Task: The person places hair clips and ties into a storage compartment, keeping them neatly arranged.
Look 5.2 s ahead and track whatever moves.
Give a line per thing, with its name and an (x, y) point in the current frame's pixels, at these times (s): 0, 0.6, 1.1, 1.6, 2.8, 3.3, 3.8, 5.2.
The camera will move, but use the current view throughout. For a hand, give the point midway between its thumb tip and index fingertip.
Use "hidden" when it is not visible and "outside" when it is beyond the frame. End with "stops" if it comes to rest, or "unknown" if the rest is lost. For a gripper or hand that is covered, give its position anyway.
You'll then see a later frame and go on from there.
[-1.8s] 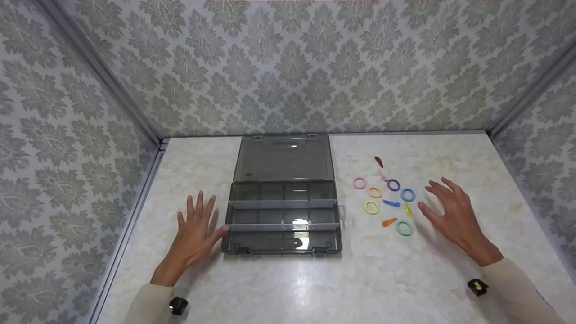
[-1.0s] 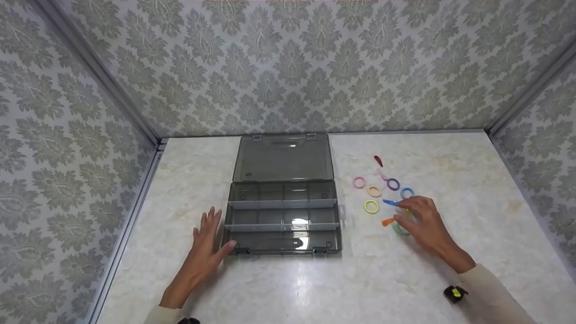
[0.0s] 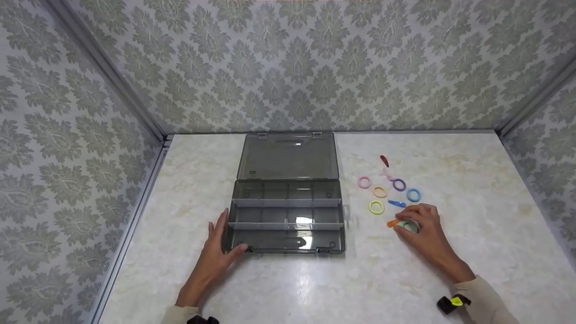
orange hair clip: (393, 222) (394, 222) (394, 222) (393, 222) (390, 213) (379, 195) (367, 188) (320, 188)
right hand: (390, 220) (393, 219) (392, 219) (393, 220) (389, 216) (377, 200) (365, 191) (320, 189)

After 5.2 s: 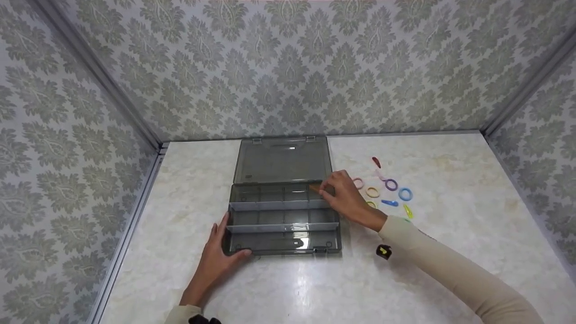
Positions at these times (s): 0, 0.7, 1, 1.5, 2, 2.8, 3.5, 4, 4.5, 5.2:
orange hair clip: (315, 189) (298, 192) (288, 195) (267, 201) (252, 208) (248, 215) (245, 220) stops
right hand: (315, 190) (296, 195) (286, 195) (267, 198) (252, 207) (243, 215) (252, 212) (277, 201) (302, 194) (336, 185)

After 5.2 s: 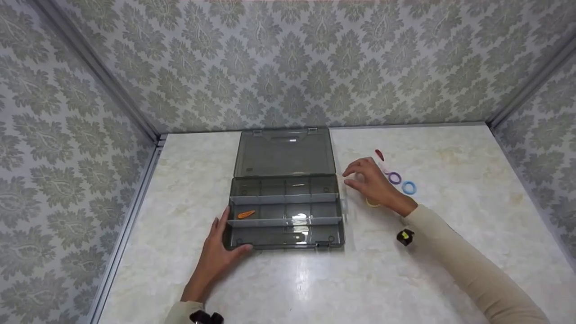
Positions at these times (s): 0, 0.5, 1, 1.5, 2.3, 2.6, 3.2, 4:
pink hair clip: (383, 168) (383, 168) (383, 168) (384, 168) (382, 168) (378, 169) (362, 173) (338, 177)
right hand: (339, 178) (365, 172) (380, 170) (380, 171) (381, 169) (376, 171) (360, 173) (337, 179)

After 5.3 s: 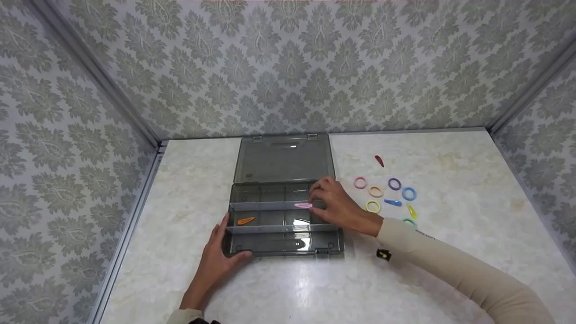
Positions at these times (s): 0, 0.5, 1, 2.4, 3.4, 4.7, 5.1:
pink hair clip: (303, 205) (292, 210) (281, 214) (267, 222) stops
right hand: (305, 205) (292, 208) (282, 212) (265, 218) (291, 190) (354, 164) (366, 161)

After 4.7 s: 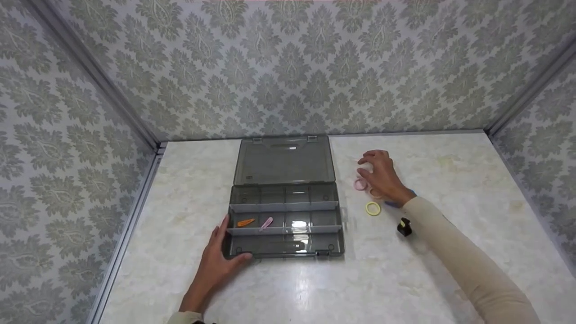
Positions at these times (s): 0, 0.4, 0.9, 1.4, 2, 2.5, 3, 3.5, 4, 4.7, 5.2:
dark red hair clip: (379, 162) (379, 162) (378, 161) (378, 161) (376, 161) (376, 161) (372, 161) (360, 165) (345, 172) (325, 185) (313, 199)
right hand: (354, 166) (365, 163) (375, 162) (375, 162) (374, 164) (372, 165) (369, 164) (358, 168) (342, 175) (324, 189) (313, 200)

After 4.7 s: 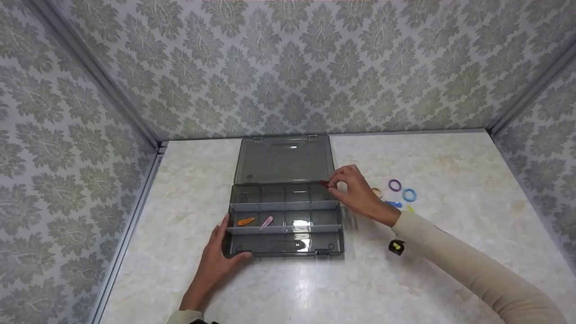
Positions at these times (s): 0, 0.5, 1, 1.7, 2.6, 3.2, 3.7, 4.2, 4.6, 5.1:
dark red hair clip: (325, 184) (313, 198) (303, 211) (291, 217) (286, 220) stops
right hand: (324, 188) (313, 199) (303, 210) (290, 215) (282, 214) (302, 205) (327, 199) (356, 193) (379, 190) (395, 194)

